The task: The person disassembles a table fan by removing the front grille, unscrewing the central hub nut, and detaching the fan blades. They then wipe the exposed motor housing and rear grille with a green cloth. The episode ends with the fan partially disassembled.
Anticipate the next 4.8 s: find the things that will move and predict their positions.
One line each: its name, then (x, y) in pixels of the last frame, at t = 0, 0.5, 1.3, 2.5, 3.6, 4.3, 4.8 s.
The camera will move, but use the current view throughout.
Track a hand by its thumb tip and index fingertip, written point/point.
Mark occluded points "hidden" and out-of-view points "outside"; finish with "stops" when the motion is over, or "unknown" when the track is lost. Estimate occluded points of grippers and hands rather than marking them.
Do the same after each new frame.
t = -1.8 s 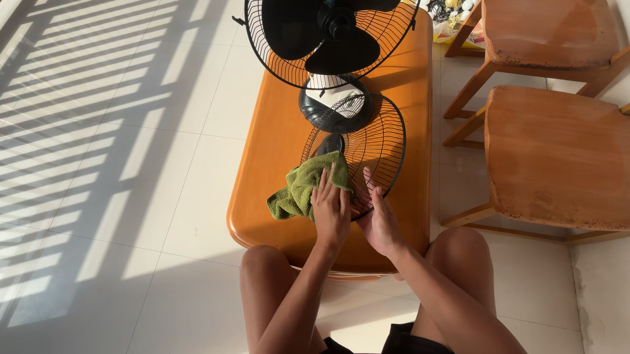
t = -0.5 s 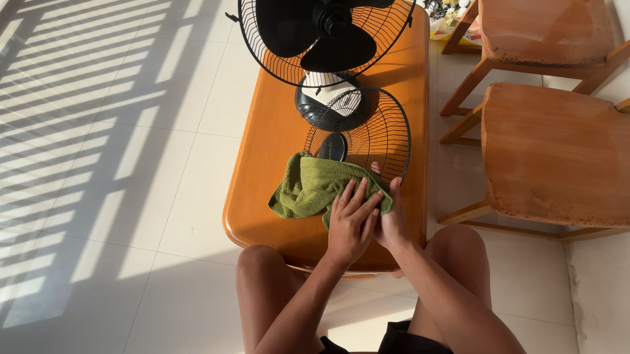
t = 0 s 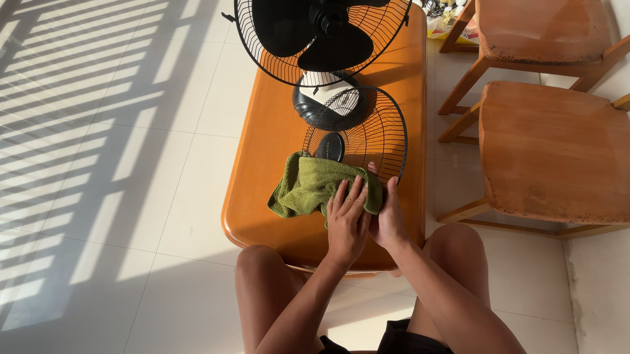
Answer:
green cloth: (315, 183) (312, 182) (307, 182) (298, 180) (302, 182) (310, 181) (303, 184)
black wire front grille: (356, 148) (355, 149) (360, 150) (349, 158) (363, 167) (353, 161) (347, 163)
left hand: (371, 210)/(366, 185) (372, 209)/(365, 182) (358, 200)/(352, 173) (337, 186)/(333, 162) (343, 193)/(343, 169) (343, 194)/(336, 167) (339, 187)/(325, 159)
right hand: (397, 179)/(368, 166) (394, 178)/(370, 166) (388, 184)/(359, 174) (375, 194)/(349, 180) (406, 167)/(371, 159) (384, 191)/(356, 176) (381, 193)/(352, 181)

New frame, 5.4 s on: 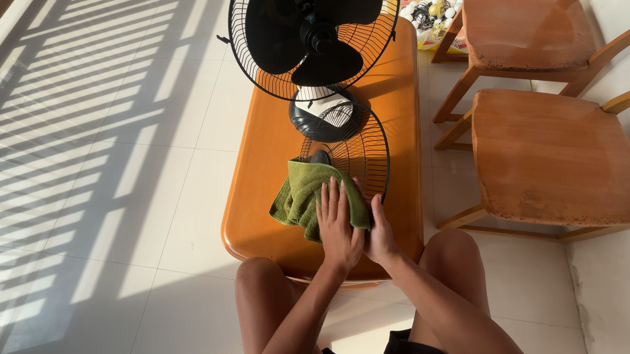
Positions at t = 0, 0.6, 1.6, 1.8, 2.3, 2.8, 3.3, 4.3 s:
green cloth: (310, 194) (313, 190) (302, 180) (325, 184) (328, 187) (320, 191) (300, 190) (321, 184)
black wire front grille: (348, 165) (345, 162) (353, 167) (366, 158) (360, 162) (355, 161) (350, 183) (358, 160)
left hand: (355, 211)/(340, 181) (359, 219)/(352, 190) (334, 187)/(317, 165) (368, 217)/(359, 187) (378, 224)/(374, 195) (365, 217)/(360, 188) (325, 191)/(322, 170) (361, 210)/(354, 183)
right hand: (380, 198)/(351, 185) (376, 198)/(348, 191) (391, 195)/(363, 180) (402, 186)/(374, 168) (396, 188)/(363, 179) (388, 194)/(358, 182) (380, 198)/(352, 179) (385, 194)/(353, 189)

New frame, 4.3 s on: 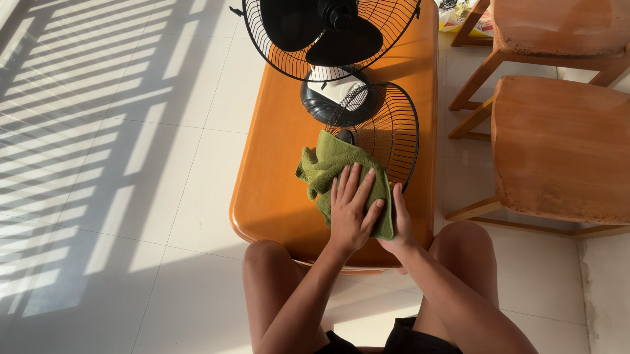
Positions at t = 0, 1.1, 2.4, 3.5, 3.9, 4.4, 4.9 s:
green cloth: (335, 171) (314, 177) (320, 183) (307, 190) (312, 188) (306, 188) (316, 187)
black wire front grille: (373, 148) (357, 159) (363, 158) (353, 163) (357, 159) (355, 170) (366, 167)
left hand: (375, 199)/(368, 172) (355, 193)/(350, 167) (302, 189)/(314, 180) (293, 183)/(302, 182) (302, 192)/(312, 191) (290, 187)/(298, 185) (304, 190)/(313, 188)
right hand: (400, 184)/(367, 178) (406, 185)/(371, 174) (414, 176)/(381, 168) (440, 161)/(405, 166) (432, 170)/(412, 169) (438, 171)/(414, 169) (422, 174)/(414, 170)

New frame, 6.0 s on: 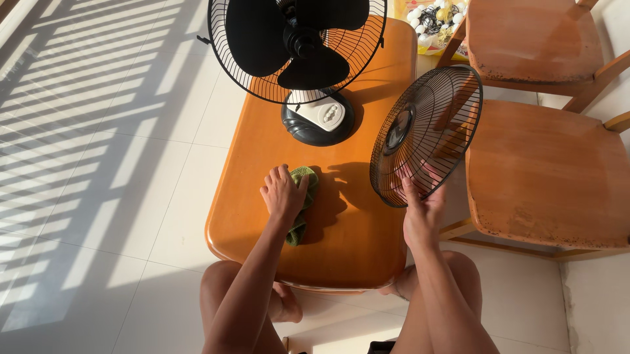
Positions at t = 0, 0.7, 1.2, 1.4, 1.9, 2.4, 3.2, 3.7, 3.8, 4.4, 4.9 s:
green cloth: (302, 199) (286, 254) stops
black wire front grille: (425, 136) (413, 114) (412, 120) (402, 142) (399, 157) (384, 107) (390, 113) stops
black table fan: (303, 59) (304, 58) (275, 101) (269, 120) (283, 130) (283, 130) (283, 130) (283, 130) (283, 130) (297, 128) (305, 121)
black hub nut: (304, 45) (304, 45) (304, 45) (304, 45) (304, 45) (304, 45) (304, 45) (304, 45) (304, 45) (286, 143) (294, 144)
left hand: (306, 180)/(287, 171) (321, 92)/(307, 89) (307, 133)/(303, 132) (304, 144)/(301, 135) (292, 192)/(281, 183) (303, 201)/(301, 192) (286, 191)/(287, 193) (294, 178)/(271, 166) (292, 164)/(266, 152) (295, 145)/(275, 167) (304, 146)/(282, 168)
right hand: (408, 179)/(422, 164) (400, 165)/(408, 154) (397, 175)/(402, 166) (386, 185)/(390, 169) (382, 193)/(383, 176) (374, 147)/(368, 145) (364, 161)/(374, 153) (342, 220)/(342, 212) (345, 222)/(344, 214) (317, 168)/(319, 156) (328, 150)/(329, 144)

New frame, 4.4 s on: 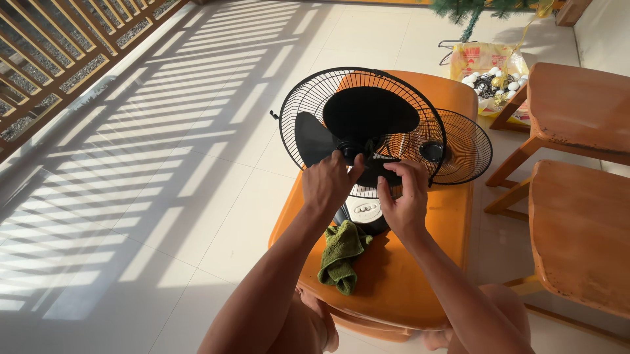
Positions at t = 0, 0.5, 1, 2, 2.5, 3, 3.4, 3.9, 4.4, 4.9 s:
black table fan: (361, 143) (369, 138) (383, 136) (383, 144) (370, 143) (373, 149) (373, 148) stops
black hub nut: (349, 154) (357, 155) (368, 152) (369, 155) (358, 162) (356, 166) (358, 165) (355, 168) (365, 165) (370, 171)
left hand: (362, 155)/(339, 172) (371, 155)/(347, 174) (382, 153)/(359, 167) (382, 158)/(356, 170) (372, 165)/(343, 176) (368, 164)/(349, 183) (367, 163)/(357, 189) (363, 161)/(350, 184) (372, 162)/(363, 190) (383, 181)/(357, 171)
right hand: (381, 176)/(386, 164) (392, 162)/(393, 157) (403, 165)/(407, 159) (401, 179)/(402, 175) (374, 184)/(377, 166) (371, 181)/(377, 161) (374, 182)/(379, 160) (376, 186)/(381, 166) (369, 189)/(389, 166) (377, 194)/(387, 168)

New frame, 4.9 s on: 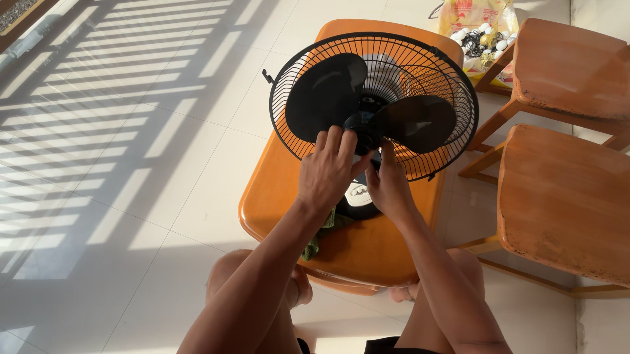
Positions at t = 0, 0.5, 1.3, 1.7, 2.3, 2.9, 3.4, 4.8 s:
left hand: (373, 152)/(347, 140) (356, 134)/(360, 171) (348, 127)/(361, 156) (362, 141)/(335, 172) (347, 125)/(359, 159) (337, 130)/(353, 158) (345, 127)/(338, 158) (343, 128)/(362, 141)
right hand: (367, 166)/(379, 138) (368, 163)/(379, 140) (371, 157)/(379, 137) (371, 157)/(379, 138) (371, 156)/(376, 136) (370, 157)/(383, 139) (376, 155)/(384, 141) (375, 156)/(382, 141)

